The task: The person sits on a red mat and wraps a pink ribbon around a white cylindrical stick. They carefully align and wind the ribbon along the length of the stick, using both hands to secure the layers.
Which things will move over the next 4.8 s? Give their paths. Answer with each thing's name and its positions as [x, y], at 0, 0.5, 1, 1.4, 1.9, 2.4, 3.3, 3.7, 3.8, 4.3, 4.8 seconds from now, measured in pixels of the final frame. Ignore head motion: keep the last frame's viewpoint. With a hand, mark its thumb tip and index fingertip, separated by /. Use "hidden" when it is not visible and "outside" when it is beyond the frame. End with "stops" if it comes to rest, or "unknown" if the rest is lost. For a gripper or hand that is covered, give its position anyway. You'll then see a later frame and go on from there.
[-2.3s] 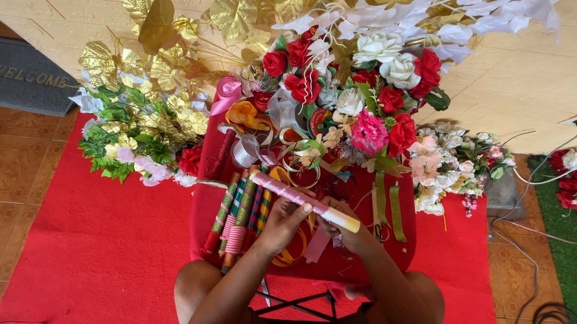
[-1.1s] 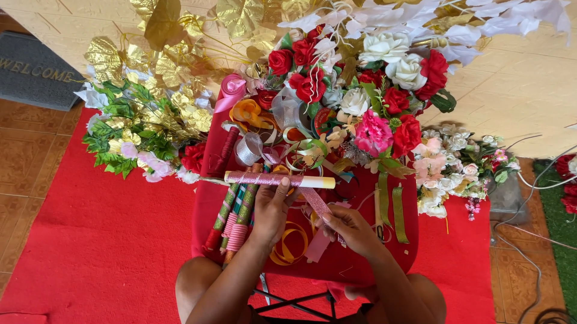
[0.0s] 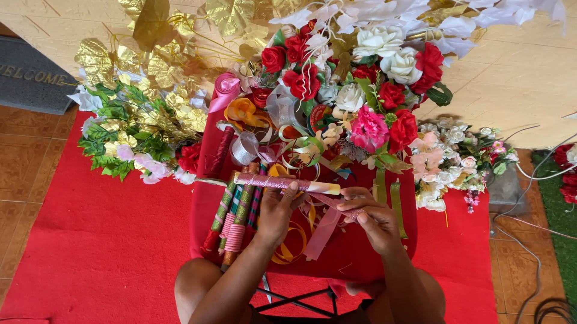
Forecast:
white cylindrical stick wrapped in pink: [287, 184] [285, 183] [294, 186] [292, 187] [298, 190] [301, 192] [306, 196] [304, 196] stops
pink glitter ribbon: [336, 208] [336, 208] [348, 203] [345, 209] [350, 198] [347, 193] [346, 194] [344, 193] [344, 193] [339, 196] [337, 198]
left hand: [295, 183]/[296, 177] [295, 181]/[296, 177] [301, 185]/[303, 182] [298, 185]/[302, 182] [308, 189]/[311, 186] [311, 193]/[316, 190] [314, 198]/[319, 191] [312, 199]/[317, 193] [312, 199]/[317, 193] [308, 201]/[313, 194] [304, 200]/[308, 194]
right hand: [360, 215]/[345, 223] [359, 214]/[342, 216] [380, 215]/[350, 205] [373, 225]/[344, 211] [385, 217]/[357, 197] [383, 207]/[361, 182] [388, 198]/[360, 172] [397, 192]/[354, 170] [396, 191]/[353, 170] [356, 209]/[342, 176] [336, 198]/[335, 184]

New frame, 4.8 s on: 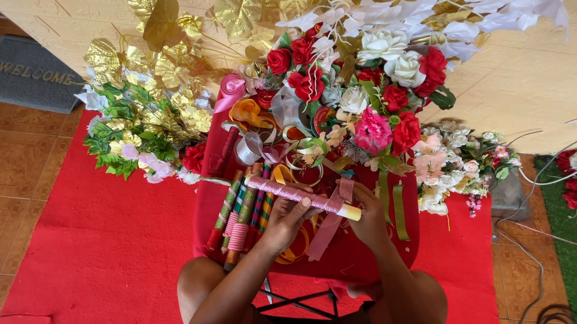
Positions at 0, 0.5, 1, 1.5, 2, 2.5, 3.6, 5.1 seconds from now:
white cylindrical stick wrapped in pink: [304, 197] [303, 198] [295, 192] [285, 184] [287, 184] [284, 182] [289, 185] [295, 189]
pink glitter ribbon: [340, 198] [336, 198] [331, 209] [324, 208] [329, 211] [330, 211] [334, 213] [341, 204]
left hand: [307, 200]/[311, 194] [306, 200]/[310, 195] [298, 193]/[302, 185] [289, 185]/[293, 179] [291, 185]/[294, 178] [288, 184]/[291, 176] [293, 185]/[296, 178] [304, 190]/[305, 183]
right hand: [339, 199]/[338, 184] [341, 196]/[338, 190] [332, 200]/[327, 201] [320, 207]/[322, 222] [325, 213]/[338, 231] [329, 218]/[339, 232] [334, 216]/[329, 212] [389, 225]/[344, 190]

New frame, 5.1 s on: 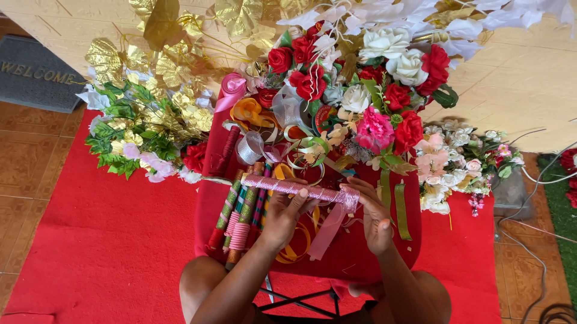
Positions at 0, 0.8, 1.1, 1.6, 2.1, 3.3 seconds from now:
pink glitter ribbon: [343, 203] [339, 210] [339, 208] [338, 211] [335, 214] [331, 212]
right hand: [392, 225]/[346, 190] [379, 201]/[344, 181] [356, 214]/[338, 184] [343, 202]/[339, 191] [338, 203]/[330, 203] [337, 208]/[328, 202]

